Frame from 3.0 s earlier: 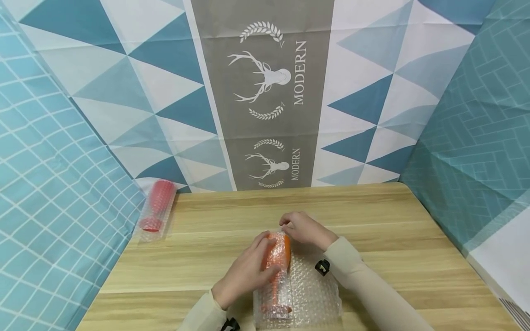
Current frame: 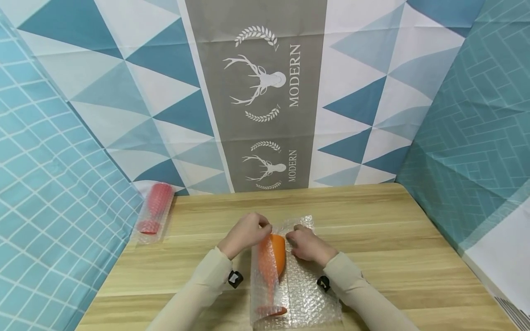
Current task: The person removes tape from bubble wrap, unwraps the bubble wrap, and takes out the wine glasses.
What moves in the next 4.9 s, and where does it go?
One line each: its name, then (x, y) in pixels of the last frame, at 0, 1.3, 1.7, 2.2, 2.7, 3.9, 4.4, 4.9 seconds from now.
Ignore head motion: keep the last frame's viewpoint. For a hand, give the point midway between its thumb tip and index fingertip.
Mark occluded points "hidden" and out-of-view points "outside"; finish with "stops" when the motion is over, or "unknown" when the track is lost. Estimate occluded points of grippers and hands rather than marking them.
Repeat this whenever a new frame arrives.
clear bubble wrap sheet: (290, 276) (284, 275) (276, 274) (273, 274) (271, 274) stops
left hand: (266, 231) (251, 228) (240, 225) (221, 227) (215, 230) (234, 267) (234, 274) (235, 274)

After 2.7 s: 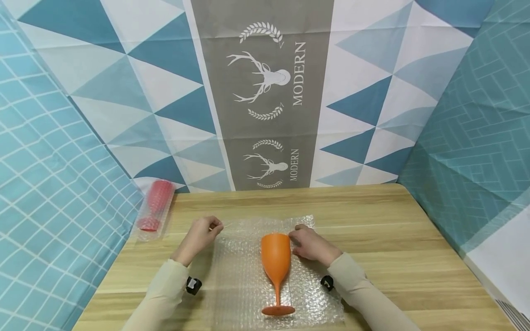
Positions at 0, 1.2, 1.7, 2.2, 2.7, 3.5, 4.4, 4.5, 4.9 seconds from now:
left hand: (216, 228) (235, 265) (235, 273) (236, 273) (236, 273) (237, 273) (238, 271) stops
right hand: (286, 247) (287, 246) (287, 243) (288, 243) (290, 242) (281, 249) (275, 291) stops

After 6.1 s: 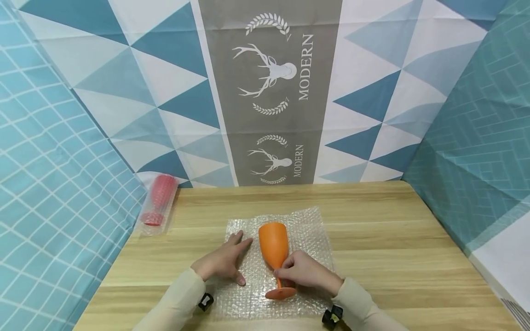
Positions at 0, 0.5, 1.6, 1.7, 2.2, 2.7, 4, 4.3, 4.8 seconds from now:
orange wine glass: (276, 257) (276, 255) (278, 246) (279, 244) (285, 238) (287, 231) (293, 208) (295, 199) (294, 188)
right hand: (277, 284) (276, 281) (275, 270) (275, 269) (279, 262) (281, 253) (287, 224) (288, 214) (286, 204)

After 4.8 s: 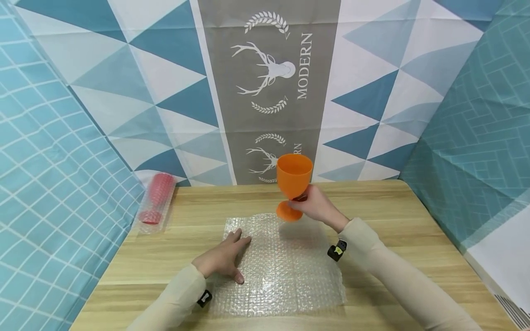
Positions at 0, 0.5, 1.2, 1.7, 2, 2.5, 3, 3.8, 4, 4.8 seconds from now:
orange wine glass: (292, 187) (289, 185) (284, 175) (284, 171) (284, 169) (279, 174) (276, 176) (279, 178) stops
right hand: (284, 202) (282, 200) (277, 190) (277, 185) (277, 183) (275, 186) (272, 190) stops

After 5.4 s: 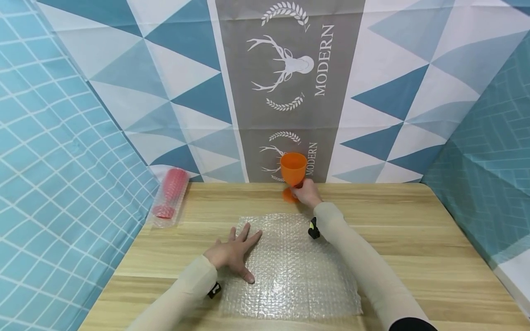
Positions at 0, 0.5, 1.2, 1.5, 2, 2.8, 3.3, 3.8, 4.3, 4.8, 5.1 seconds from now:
right hand: (289, 190) (289, 189) (297, 191) (300, 194) (297, 217) (319, 250) (338, 241) (331, 257) (329, 258) (331, 255) (331, 252)

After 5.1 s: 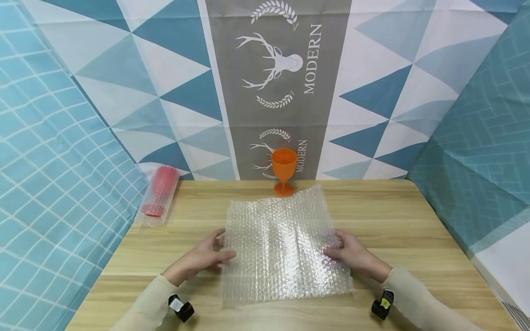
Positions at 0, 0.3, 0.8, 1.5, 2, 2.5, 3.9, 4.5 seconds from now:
clear bubble wrap sheet: (283, 247) (283, 244) (281, 244) (293, 234) (305, 234) (315, 233) (343, 218) (352, 219)
left hand: (225, 243) (231, 258) (228, 254) (239, 252) (248, 253) (258, 251) (287, 227) (297, 234)
right hand: (320, 246) (319, 245) (329, 257) (337, 250) (350, 250) (360, 248) (390, 240) (400, 238)

